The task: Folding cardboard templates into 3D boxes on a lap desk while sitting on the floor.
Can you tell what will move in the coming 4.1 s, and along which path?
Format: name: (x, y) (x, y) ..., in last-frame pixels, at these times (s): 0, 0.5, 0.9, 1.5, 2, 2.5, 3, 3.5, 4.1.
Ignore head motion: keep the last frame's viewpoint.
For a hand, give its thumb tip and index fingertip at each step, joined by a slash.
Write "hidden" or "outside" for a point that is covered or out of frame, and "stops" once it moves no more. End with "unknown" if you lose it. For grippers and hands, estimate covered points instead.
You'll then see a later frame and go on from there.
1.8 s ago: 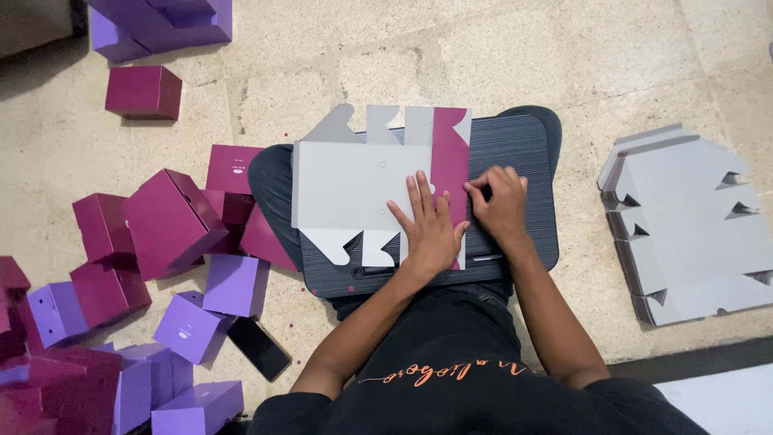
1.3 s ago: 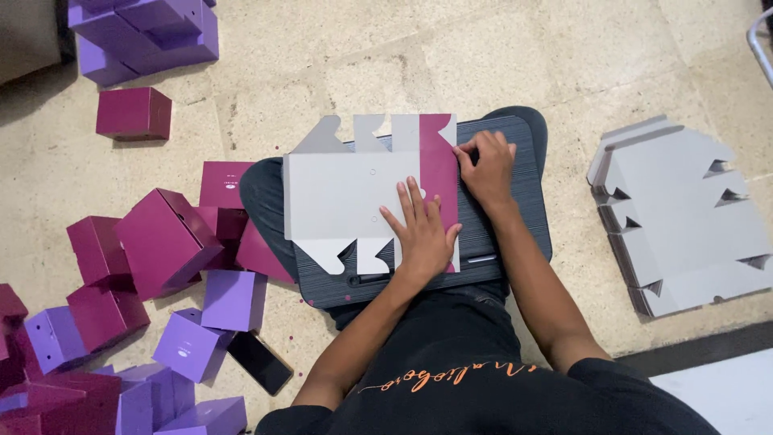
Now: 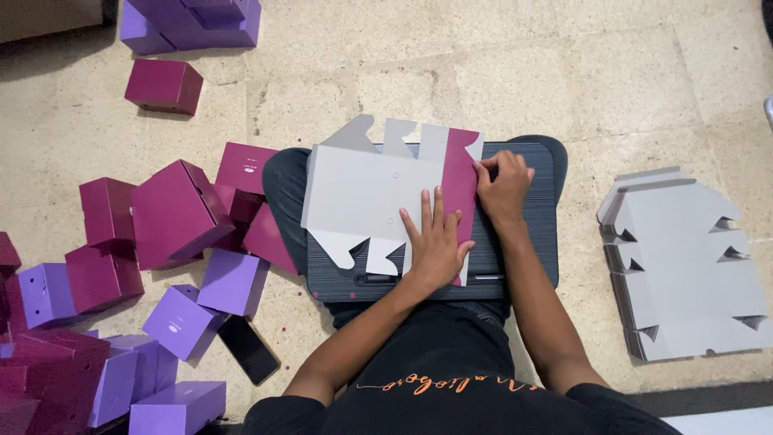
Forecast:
magenta and grey cardboard box template: (394, 202) (394, 200) (390, 204) (398, 186) (395, 173) (392, 180) stops
left hand: (475, 244)/(457, 214) (476, 246)/(461, 207) (477, 255)/(462, 208) (470, 244)/(464, 196) (470, 228)/(462, 180) (468, 232)/(455, 187) stops
right hand: (473, 165)/(484, 168) (471, 209)/(482, 211) (483, 207)/(492, 211) (464, 216)/(473, 215) (463, 191)/(474, 193) (463, 176)/(478, 184) (462, 155)/(478, 164) (459, 187)/(473, 178) (540, 188)/(543, 180)

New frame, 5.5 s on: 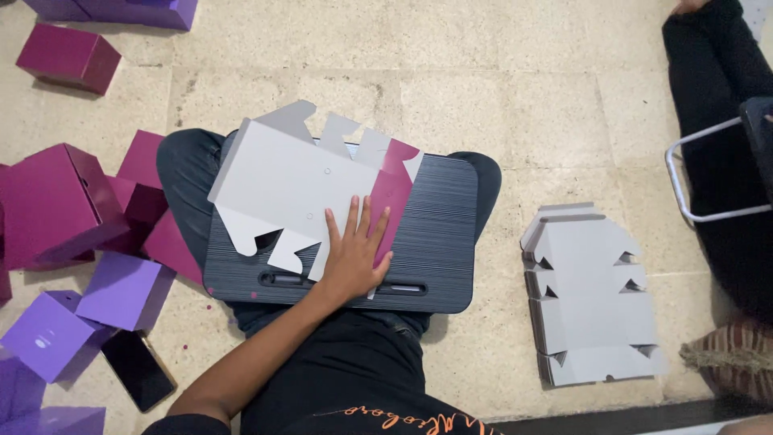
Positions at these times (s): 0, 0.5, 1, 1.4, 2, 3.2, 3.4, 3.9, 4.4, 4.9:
magenta and grey cardboard box template: (316, 193) (318, 194) (321, 191) (325, 194) (323, 195) (318, 195) (316, 192) (331, 182) (338, 183) (328, 190)
left hand: (390, 255)/(390, 209) (393, 253)/(392, 211) (395, 251)/(396, 210) (396, 252)/(391, 214) (399, 254)/(388, 214) (395, 255)/(386, 215) (396, 254)/(386, 214) (403, 258)/(397, 214) stops

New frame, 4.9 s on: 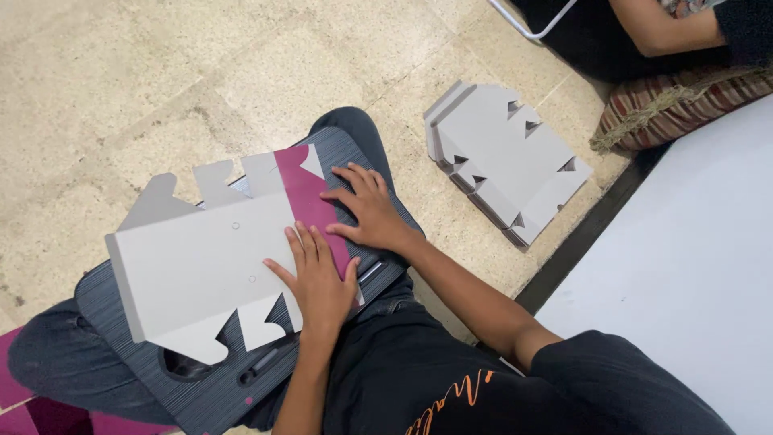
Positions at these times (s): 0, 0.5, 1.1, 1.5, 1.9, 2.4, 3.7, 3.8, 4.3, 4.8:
magenta and grey cardboard box template: (236, 256) (233, 256) (215, 261) (273, 262) (269, 253) (270, 254) (272, 258) (272, 258) (274, 260) (276, 248)
left hand: (356, 262)/(316, 229) (348, 265)/(318, 229) (315, 288)/(293, 232) (274, 303)/(260, 252) (323, 279)/(283, 254) (327, 277)/(282, 252) (325, 283)/(284, 257) (328, 283)/(285, 256) (335, 284)/(270, 246) (295, 263)/(267, 237)
right hand: (324, 230)/(325, 198) (319, 211)/(327, 196) (330, 242)/(321, 228) (312, 288)/(296, 264) (322, 277)/(309, 268) (308, 225)/(320, 220) (318, 241)/(308, 196) (322, 255)/(309, 204) (321, 226)/(311, 200) (392, 190)/(357, 176)

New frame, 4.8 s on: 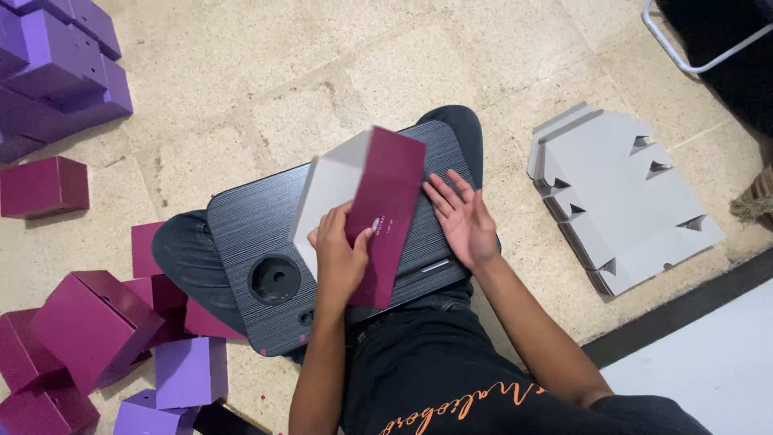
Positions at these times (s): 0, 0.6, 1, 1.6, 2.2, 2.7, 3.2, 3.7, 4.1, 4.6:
magenta and grey cardboard box template: (360, 214) (365, 244) (363, 217) (337, 232) (348, 233) (344, 233) (351, 233) (347, 235) (351, 230) (344, 231)
left hand: (372, 233)/(355, 203) (335, 282)/(339, 301) (305, 261)/(324, 261) (337, 236)/(322, 210) (377, 252)/(321, 211) (378, 249)/(322, 210) (378, 252)/(324, 212) (380, 251)/(325, 211) (379, 252)/(325, 211) (375, 245)/(314, 213)
right hand: (479, 191)/(448, 171) (485, 188)/(436, 176) (488, 191)/(446, 174) (381, 285)/(368, 245) (364, 225)/(371, 175) (387, 284)/(389, 230) (353, 211)/(362, 161) (389, 277)/(394, 225) (356, 218)/(366, 169) (381, 278)/(396, 223)

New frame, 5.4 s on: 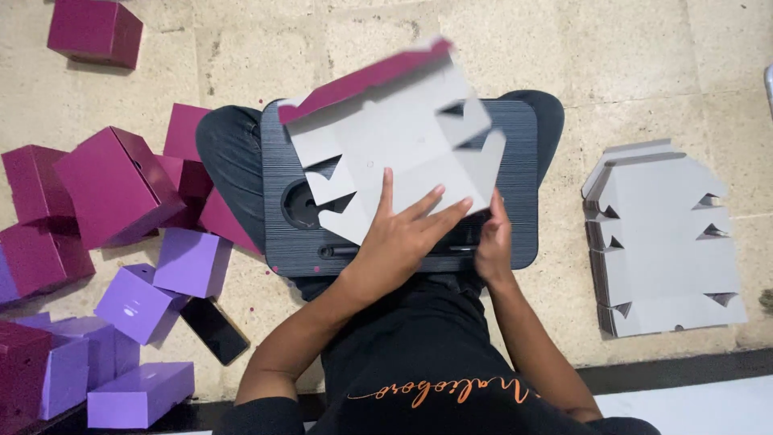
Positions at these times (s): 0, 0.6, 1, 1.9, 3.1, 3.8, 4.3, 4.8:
magenta and grey cardboard box template: (393, 145) (377, 157) (379, 155) (396, 157) (398, 155) (398, 156) (396, 154) (391, 151)
left hand: (427, 230)/(470, 206) (400, 237)/(421, 206) (391, 162)/(390, 76) (438, 220)/(435, 174) (447, 242)/(440, 186) stops
right hand: (492, 223)/(485, 171) (426, 231)/(439, 209) (444, 229)/(444, 199) (439, 230)/(440, 230) (443, 207)/(450, 208) (445, 194)/(453, 198) (444, 180)/(456, 189) (441, 184)/(449, 186)

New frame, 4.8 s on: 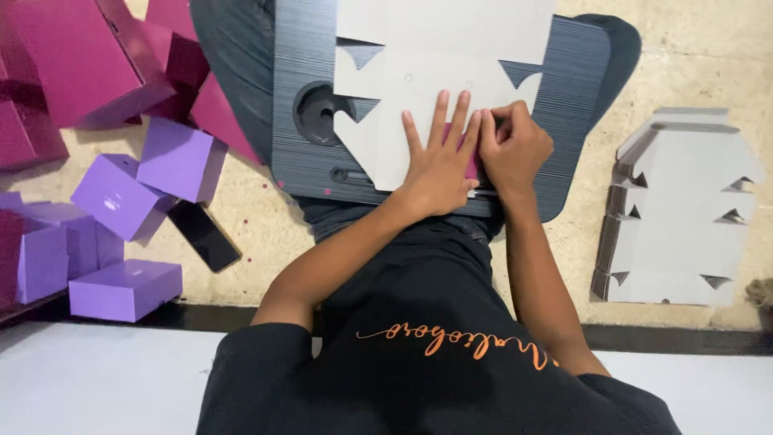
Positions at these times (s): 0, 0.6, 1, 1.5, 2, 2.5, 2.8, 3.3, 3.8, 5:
magenta and grey cardboard box template: (435, 60) (441, 54) (452, 36) (463, 27) (458, 27) (456, 26) (455, 30) (458, 29) (467, 29) (459, 58)
left hand: (478, 185)/(478, 113) (478, 182)/(478, 112) (478, 156)/(480, 106) (467, 156)/(485, 84) (469, 155)/(474, 98) (468, 169)/(471, 97) (467, 175)/(471, 98) (470, 193)/(471, 102) (463, 175)/(471, 105) (412, 193)/(445, 138)
right hand: (484, 113)/(494, 117) (484, 112)/(492, 118) (524, 107)/(556, 89) (478, 122)/(490, 98) (469, 135)/(494, 83) (457, 156)/(500, 65) (453, 159)/(494, 42) (454, 156)/(490, 48) (454, 151)/(481, 99) (454, 158)/(501, 103)

